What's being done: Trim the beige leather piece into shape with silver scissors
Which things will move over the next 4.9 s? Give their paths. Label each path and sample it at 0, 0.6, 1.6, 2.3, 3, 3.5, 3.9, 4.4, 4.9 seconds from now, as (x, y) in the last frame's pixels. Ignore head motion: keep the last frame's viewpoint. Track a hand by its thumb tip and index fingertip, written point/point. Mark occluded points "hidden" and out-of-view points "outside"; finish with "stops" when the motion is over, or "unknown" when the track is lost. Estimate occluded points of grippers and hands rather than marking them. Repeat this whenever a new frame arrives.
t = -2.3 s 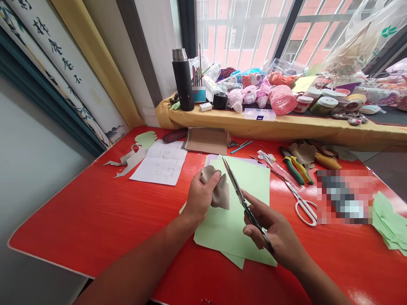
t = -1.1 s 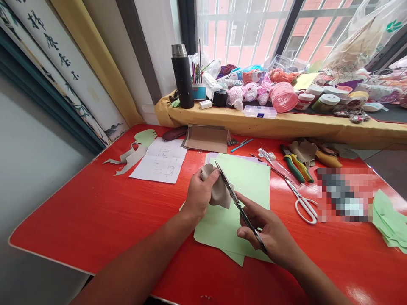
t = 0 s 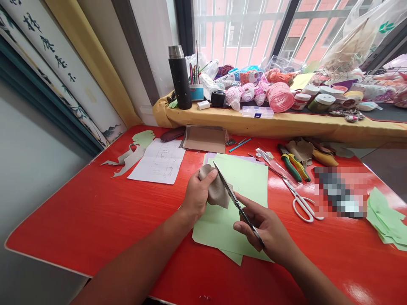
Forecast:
silver scissors: (238, 206) (239, 206) (238, 207) (243, 205) (240, 206) (238, 205) (238, 205) (246, 201) (256, 191)
left hand: (219, 167)/(215, 174) (221, 168)/(217, 175) (219, 169)/(217, 174) (218, 169)/(213, 176) (219, 167)/(216, 173) (219, 168)/(217, 172) (219, 169)/(216, 173) (218, 166)/(213, 173) (225, 174)/(225, 172)
right hand: (232, 219)/(229, 193) (232, 221)/(229, 190) (231, 223)/(228, 192) (236, 218)/(232, 191) (235, 223)/(231, 192) (231, 225)/(229, 192) (230, 224)/(229, 191) (238, 211)/(237, 187) (248, 198)/(250, 178)

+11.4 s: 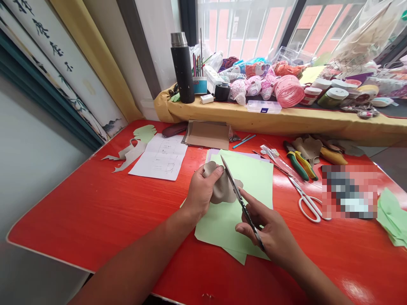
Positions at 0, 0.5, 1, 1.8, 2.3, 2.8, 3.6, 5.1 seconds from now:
beige leather piece: (222, 185) (222, 184) (223, 183) (237, 204) (241, 205) (242, 195) (236, 182) (228, 177)
silver scissors: (242, 203) (240, 203) (254, 194) (262, 191) (259, 190) (266, 190) (268, 189) (260, 189)
left hand: (225, 165)/(220, 169) (225, 165)/(220, 170) (223, 164)/(221, 165) (248, 188)/(241, 192) (238, 172)/(247, 184) (243, 182)/(240, 175) (230, 172)/(232, 161) (226, 169)/(226, 156)
right hand: (233, 221)/(235, 188) (231, 221)/(233, 190) (248, 203)/(248, 181) (255, 202)/(255, 176) (254, 199)/(251, 178) (262, 195)/(256, 176) (264, 193)/(259, 175) (256, 192)/(253, 176)

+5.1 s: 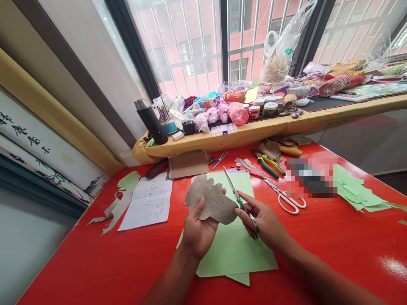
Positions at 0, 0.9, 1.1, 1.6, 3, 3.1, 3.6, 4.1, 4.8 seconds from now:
beige leather piece: (211, 200) (211, 200) (212, 200) (213, 202) (208, 212) (215, 214) (219, 233) (220, 236) (228, 237)
silver scissors: (240, 202) (239, 204) (239, 202) (240, 203) (237, 205) (238, 204) (250, 190) stops
left hand: (204, 195)/(205, 181) (206, 195)/(207, 181) (207, 195)/(208, 181) (209, 196)/(212, 184) (216, 201)/(216, 208) (222, 203)/(221, 216) (236, 225)/(232, 231) (239, 230)/(233, 237) (238, 219)/(242, 212)
right hand: (234, 207)/(233, 191) (233, 210)/(231, 193) (233, 209)/(232, 192) (234, 208)/(233, 191) (232, 215)/(230, 194) (232, 214)/(231, 193) (243, 203)/(244, 177) (242, 205)/(243, 177) (241, 202)/(241, 179)

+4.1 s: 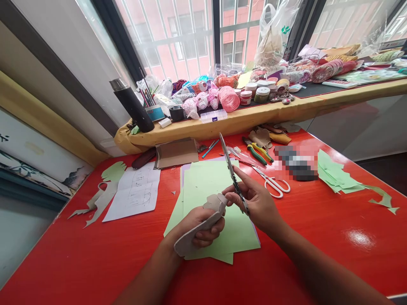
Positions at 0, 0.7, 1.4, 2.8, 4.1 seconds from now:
beige leather piece: (205, 222) (213, 223) (220, 212) (191, 201) (189, 199)
silver scissors: (234, 178) (234, 179) (237, 180) (210, 195) (213, 203)
left hand: (224, 216)/(218, 222) (223, 205)/(228, 198) (219, 201)/(221, 206) (185, 180)/(185, 183) (184, 179)/(184, 180)
right hand: (227, 191)/(231, 164) (226, 189)/(229, 166) (226, 186)/(231, 166) (216, 214)/(210, 189) (212, 223)/(208, 194)

